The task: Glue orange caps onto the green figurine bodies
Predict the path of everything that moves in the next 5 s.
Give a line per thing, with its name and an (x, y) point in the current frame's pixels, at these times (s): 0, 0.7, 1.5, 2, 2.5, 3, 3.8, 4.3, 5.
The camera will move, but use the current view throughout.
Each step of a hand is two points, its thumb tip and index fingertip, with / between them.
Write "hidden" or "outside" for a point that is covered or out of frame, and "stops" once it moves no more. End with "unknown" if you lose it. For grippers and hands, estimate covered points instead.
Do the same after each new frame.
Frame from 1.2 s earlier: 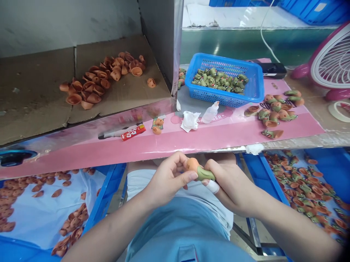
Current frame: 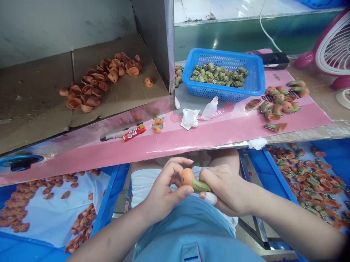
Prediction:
green figurine with orange cap: (194, 181) (190, 180) (191, 179) (192, 177) (192, 177) (192, 170) (194, 173) (192, 179) (193, 185)
left hand: (192, 187)/(188, 181) (190, 182)/(183, 181) (189, 178)/(184, 182) (190, 176)/(185, 181) (192, 177)/(186, 181) (182, 171)/(181, 168) (184, 171)/(185, 172) (180, 168)/(188, 187) (183, 175)/(188, 194)
right hand: (199, 194)/(207, 191) (195, 188)/(201, 188) (195, 184)/(203, 184) (196, 179)/(205, 182) (198, 182)/(206, 183) (197, 167)/(202, 181) (195, 178)/(200, 178) (192, 186)/(200, 185) (193, 192)/(202, 192)

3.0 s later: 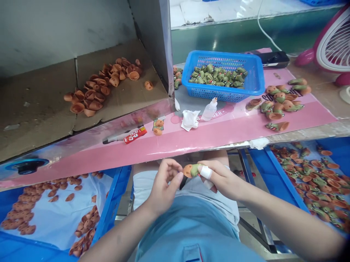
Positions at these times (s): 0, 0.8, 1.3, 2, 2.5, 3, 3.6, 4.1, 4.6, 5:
green figurine with orange cap: (192, 171) (194, 173) (192, 179) (194, 186) (196, 175) (189, 161) (174, 151) (174, 148) (182, 154) (184, 155)
clear plastic glue bottle: (209, 110) (209, 110) (209, 110) (209, 110) (209, 110) (209, 110) (216, 108) (255, 164) (231, 178) (224, 177)
left hand: (182, 172)/(181, 169) (185, 172)/(186, 173) (180, 169)/(188, 187) (183, 176)/(189, 195) (192, 177)/(190, 178) (186, 163)/(184, 165) (170, 152)/(172, 157) (170, 150)/(170, 153) (178, 156)/(178, 158) (178, 158)/(179, 159)
right hand: (197, 168)/(203, 181) (195, 178)/(201, 179) (192, 186)/(201, 186) (193, 193)/(203, 193) (197, 182)/(209, 183) (198, 160)/(203, 158) (210, 119)/(212, 113) (251, 167)/(254, 150) (228, 187)/(234, 160) (223, 187)/(229, 160)

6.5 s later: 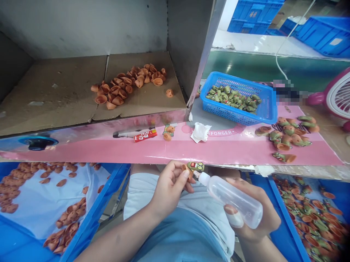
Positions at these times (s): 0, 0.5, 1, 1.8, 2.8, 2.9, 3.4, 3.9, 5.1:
green figurine with orange cap: (194, 167) (190, 165) (168, 149) (188, 161) (194, 177) (195, 179) (200, 181) (201, 183) (197, 183)
clear plastic glue bottle: (232, 199) (229, 198) (239, 158) hidden (242, 138) stops
left hand: (189, 170)/(188, 171) (188, 166)/(186, 169) (166, 149)/(166, 154) (184, 160)/(181, 162) (185, 162)/(186, 182) (184, 162)/(186, 182) (189, 164)/(188, 185) (190, 165)/(187, 186) (187, 167)/(186, 186)
right hand: (224, 202)/(237, 182) (219, 202)/(231, 181) (235, 163)/(239, 156) unknown

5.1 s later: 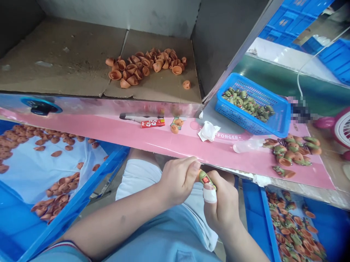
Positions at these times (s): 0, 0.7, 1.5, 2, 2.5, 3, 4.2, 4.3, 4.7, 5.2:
green figurine with orange cap: (205, 179) (210, 182) (211, 205) (210, 211) (210, 211) (203, 206) (193, 165) (194, 165) (189, 163) (209, 183)
left hand: (198, 162)/(193, 179) (207, 178)/(198, 190) (218, 230)/(196, 203) (219, 237)/(198, 209) (219, 232)/(196, 210) (209, 224)/(190, 205) (184, 153)/(190, 173) (184, 153)/(190, 173) (180, 151)/(184, 173) (203, 189)/(196, 187)
right hand: (206, 184)/(204, 190) (211, 184)/(215, 199) (212, 194)/(219, 214) (211, 197)/(218, 218) (212, 197)/(219, 218) (203, 192)/(208, 211) unknown

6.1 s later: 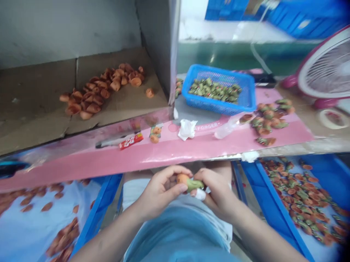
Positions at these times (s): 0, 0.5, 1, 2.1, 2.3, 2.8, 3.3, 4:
green figurine with orange cap: (189, 183) (243, 138) (245, 124) stops
clear plastic glue bottle: (227, 128) (227, 128) (227, 128) (221, 133) stops
handful of orange caps: (85, 104) (85, 104) (85, 104) hidden hidden hidden hidden (150, 121)
left hand: (186, 187)/(188, 176) (180, 178)/(182, 171) (115, 155)/(116, 145) (105, 102)/(82, 87) (107, 101)/(95, 91) (101, 94)/(96, 87) (118, 96)/(109, 89) (150, 131)/(149, 121)
right hand: (188, 194)/(191, 189) (244, 141)/(243, 139) (233, 136)/(248, 122) (213, 137)/(219, 132) (213, 137)/(220, 131) (214, 137)/(220, 131) (214, 137)/(220, 131) (215, 136)/(222, 127)

